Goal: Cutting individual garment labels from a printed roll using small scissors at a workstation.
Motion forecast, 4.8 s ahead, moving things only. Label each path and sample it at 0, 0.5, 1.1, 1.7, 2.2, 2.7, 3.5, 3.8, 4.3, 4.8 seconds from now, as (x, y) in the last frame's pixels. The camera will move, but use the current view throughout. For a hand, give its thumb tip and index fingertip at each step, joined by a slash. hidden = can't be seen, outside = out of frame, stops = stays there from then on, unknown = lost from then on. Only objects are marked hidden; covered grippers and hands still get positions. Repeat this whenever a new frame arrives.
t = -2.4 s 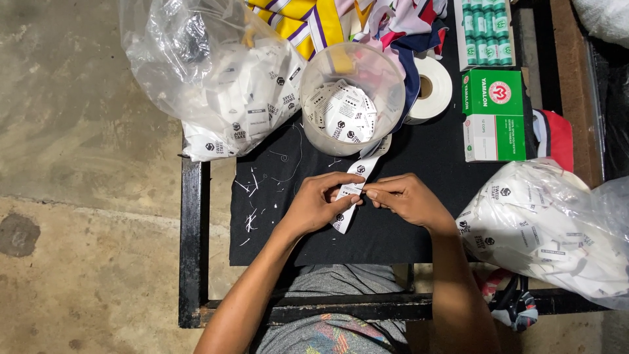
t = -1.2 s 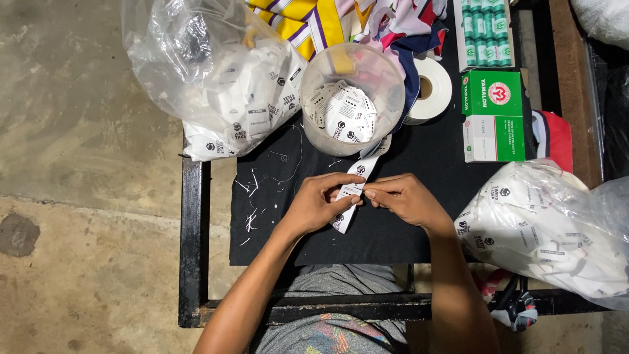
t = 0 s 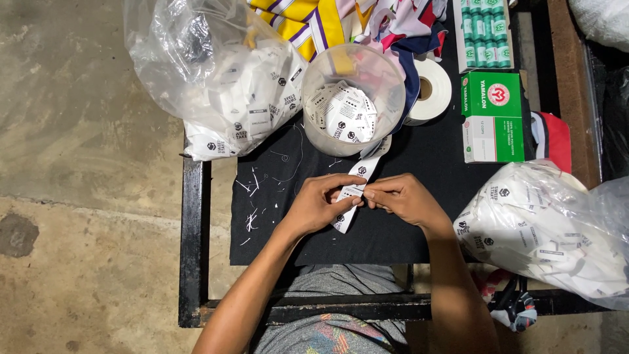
right hand: (369, 193)/(357, 189) (370, 195)/(357, 191) (368, 196)/(357, 192) (367, 195)/(357, 193) (366, 197)/(358, 195) (365, 196)/(358, 197) (363, 196)/(360, 200) (364, 197)/(361, 201) (362, 196)/(359, 199) (363, 197)/(357, 197)

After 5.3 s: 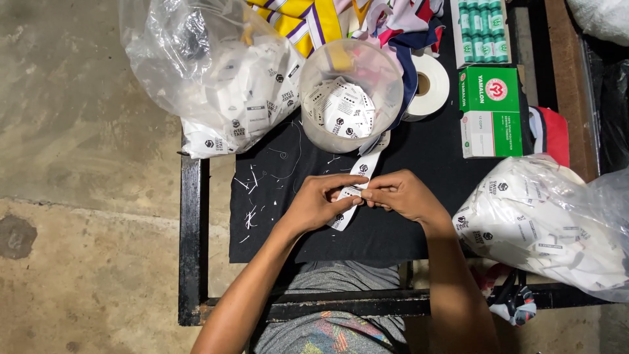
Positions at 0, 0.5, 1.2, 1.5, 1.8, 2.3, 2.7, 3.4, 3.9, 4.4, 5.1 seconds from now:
small black thread snips: hidden (395, 185) (408, 177) (421, 171) (397, 175) (404, 161) (405, 160) (419, 164) (444, 142) (439, 143) (433, 144)
long printed label ribbon: (356, 184) (365, 165) (365, 165) (365, 165) (365, 165) (365, 165) (365, 165) (362, 168) (367, 179) (368, 196) (373, 198)
single white printed label: hidden (347, 206) (353, 188) (333, 165) (329, 108) hidden hidden hidden hidden hidden hidden
left hand: (359, 203)/(366, 182) (356, 206)/(359, 158) (349, 196)/(356, 187) (322, 172)/(328, 164) (327, 115)/(332, 104) (342, 95)/(352, 90) (350, 89)/(360, 86) (361, 183)/(346, 173) (357, 213)/(357, 207) (364, 240)/(355, 230) (384, 224)/(366, 210)
right hand: (364, 194)/(358, 195) (371, 202)/(365, 192) (379, 180)/(377, 175) (391, 165)/(387, 164) (374, 171)/(371, 170) (381, 157)/(377, 161) (382, 157)/(377, 160) (429, 135)/(416, 122) (438, 134)/(432, 116) (434, 134)/(425, 118) (414, 136)/(404, 138)

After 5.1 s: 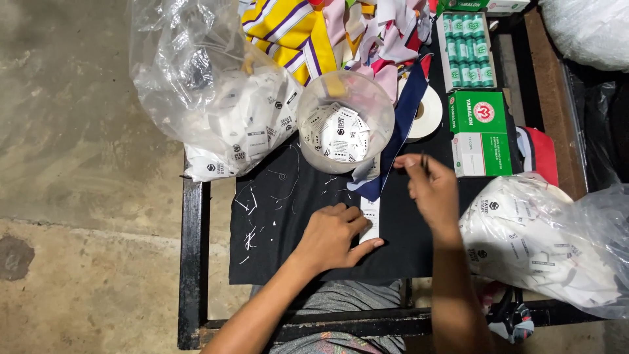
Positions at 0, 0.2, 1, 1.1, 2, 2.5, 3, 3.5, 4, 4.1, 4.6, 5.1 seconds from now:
small black thread snips: (426, 165) (437, 136) (485, 73) (494, 36) (438, 157) (398, 192) (399, 191) (395, 198) (381, 204) (382, 203) (401, 196) (429, 164)
long printed label ribbon: (370, 216) (371, 217) (369, 212) (367, 208) (352, 190) (347, 200) (362, 198) (354, 202) (360, 204) stops
navy blue fabric strip: (403, 120) (400, 122) (413, 92) (419, 49) (434, 26) stops
left hand: (381, 243)/(364, 228) (379, 233)/(365, 229) (362, 224)/(353, 217) (358, 220)/(354, 213) (327, 230)/(343, 198) (336, 217)/(342, 202) (356, 231)/(362, 209) (354, 224)/(356, 208) (357, 231)/(357, 188) (356, 232)/(357, 189) (363, 218)/(366, 190) (360, 223)/(365, 219)
right hand: (407, 158)/(398, 159) (414, 128)/(407, 140) (457, 59)/(444, 70) (466, 23)/(457, 13) (417, 150)/(405, 147) (374, 195)/(364, 191) (374, 194)/(367, 191) (374, 203)/(370, 194) (376, 213)/(361, 201) (378, 211)/(362, 198) (388, 199)/(376, 190) (420, 163)/(411, 148)

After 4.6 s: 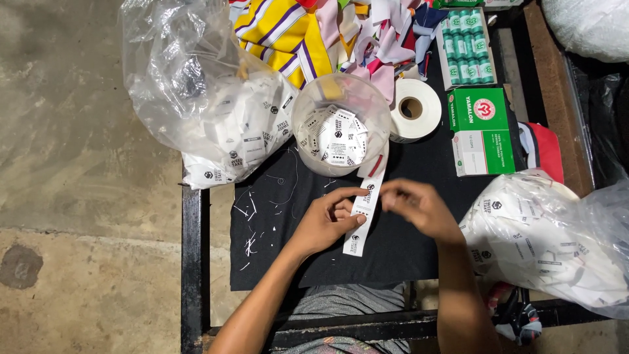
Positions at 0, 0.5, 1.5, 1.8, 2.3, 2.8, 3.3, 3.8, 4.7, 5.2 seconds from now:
small black thread snips: (401, 198) (429, 165) (380, 218) (379, 218) (369, 218) (367, 218) (368, 212) stops
long printed label ribbon: (364, 207) (361, 212) (345, 210) stops
left hand: (363, 221)/(365, 193) (359, 227)/(365, 223) (346, 216)/(353, 198) (348, 219)/(356, 199) (350, 221)/(358, 198) stops
right hand: (387, 201)/(375, 193) (419, 163)/(409, 149) (373, 224)/(358, 218) (372, 222)/(359, 221) (369, 225)/(359, 221) (367, 222)/(359, 222) (370, 215)/(362, 215) stops

